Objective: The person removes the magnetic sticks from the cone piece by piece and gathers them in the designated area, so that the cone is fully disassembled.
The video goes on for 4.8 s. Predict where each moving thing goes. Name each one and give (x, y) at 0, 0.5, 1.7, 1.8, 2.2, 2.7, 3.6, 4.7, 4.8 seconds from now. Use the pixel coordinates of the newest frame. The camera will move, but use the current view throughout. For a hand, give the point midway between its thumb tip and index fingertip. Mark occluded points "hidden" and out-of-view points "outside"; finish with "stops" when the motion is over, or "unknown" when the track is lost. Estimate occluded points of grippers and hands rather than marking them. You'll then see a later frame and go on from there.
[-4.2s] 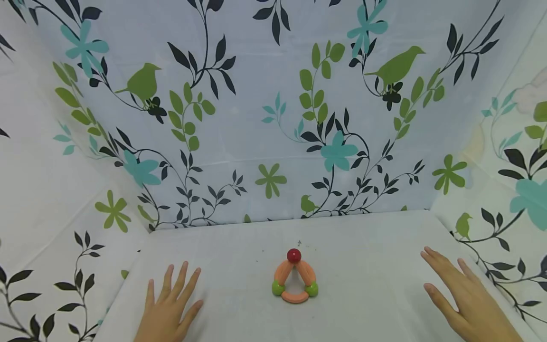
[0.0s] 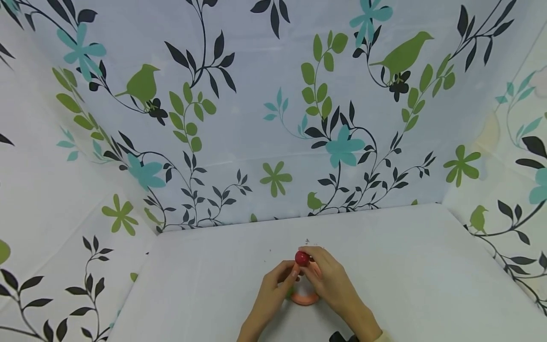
red magnetic ball: (302, 258) (302, 259) (313, 254) (319, 250) (337, 243) (349, 245) (347, 251) stops
left hand: (295, 266) (295, 266) (297, 268) (297, 268) (294, 273) (290, 279) stops
right hand: (295, 260) (296, 261) (306, 255) (311, 252) (330, 244) (342, 244) (342, 251) stops

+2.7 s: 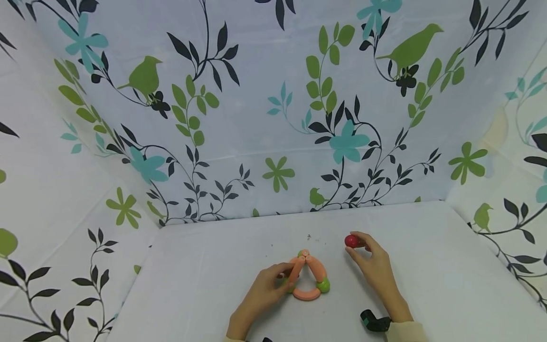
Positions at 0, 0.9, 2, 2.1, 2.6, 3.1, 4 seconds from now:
right hand: (344, 241) (344, 247) (342, 249) (342, 249) (343, 247) (346, 250) (319, 272)

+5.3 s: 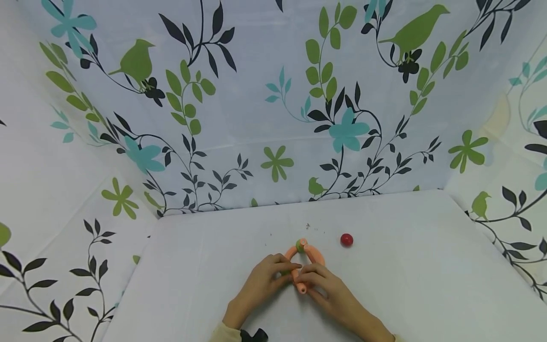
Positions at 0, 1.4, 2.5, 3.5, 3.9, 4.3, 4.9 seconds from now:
curved orange magnetic stick: (299, 281) (346, 243) (363, 240) (361, 245) stops
curved orange magnetic stick: (313, 255) (305, 259) (300, 259) (299, 258) (299, 258) (300, 259) (304, 263)
left hand: (294, 273) (281, 272) (280, 265) (285, 254) (295, 262) (298, 275) (301, 277)
right hand: (294, 285) (342, 238) (359, 229) (358, 236) (355, 239) (358, 238) (360, 239)

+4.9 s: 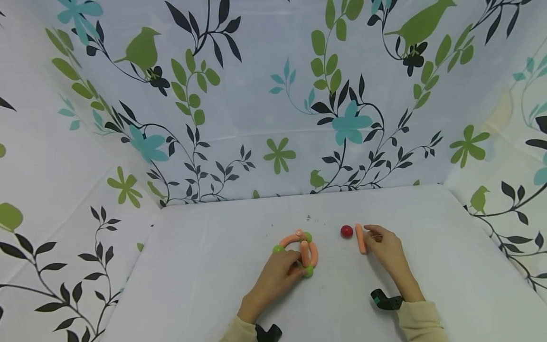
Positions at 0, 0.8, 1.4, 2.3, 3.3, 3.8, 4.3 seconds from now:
curved orange magnetic stick: (305, 254) (307, 256) (311, 253) (311, 257) (344, 235) (362, 232) (376, 231)
right hand: (360, 231) (327, 243) (312, 250) (305, 257) (338, 228) (358, 220) (371, 223)

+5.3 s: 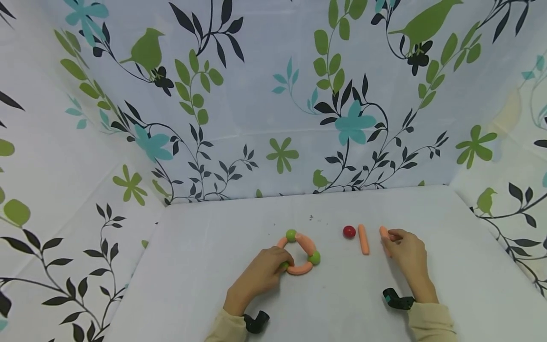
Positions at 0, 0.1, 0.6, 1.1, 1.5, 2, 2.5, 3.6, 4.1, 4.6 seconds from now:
curved orange magnetic stick: (304, 244) (304, 244) (302, 247) (302, 246) (308, 248) (311, 252) (308, 257) (315, 246) (329, 239) (344, 237)
left hand: (284, 264) (280, 264) (296, 260) (300, 263) (302, 264) (305, 264) (304, 262) (306, 263) stops
right hand: (381, 235) (382, 234) (360, 225) (318, 240) (306, 245) (304, 254) (301, 259) (311, 248) (322, 238) (339, 230)

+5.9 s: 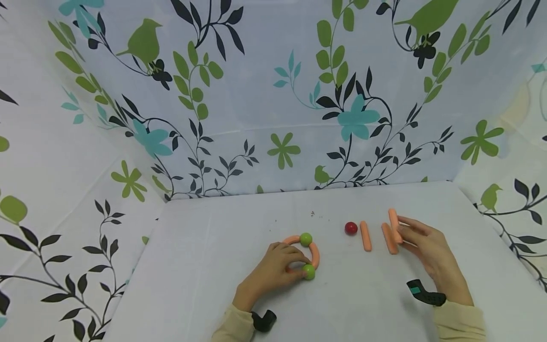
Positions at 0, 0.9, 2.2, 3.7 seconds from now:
curved orange magnetic stick: (395, 226) (404, 237) stops
orange ring with green balls: (299, 257) (298, 261) (300, 263) (308, 272)
left hand: (305, 268) (297, 270) (305, 269) (289, 271)
right hand: (390, 221) (401, 233) (396, 231) (319, 256)

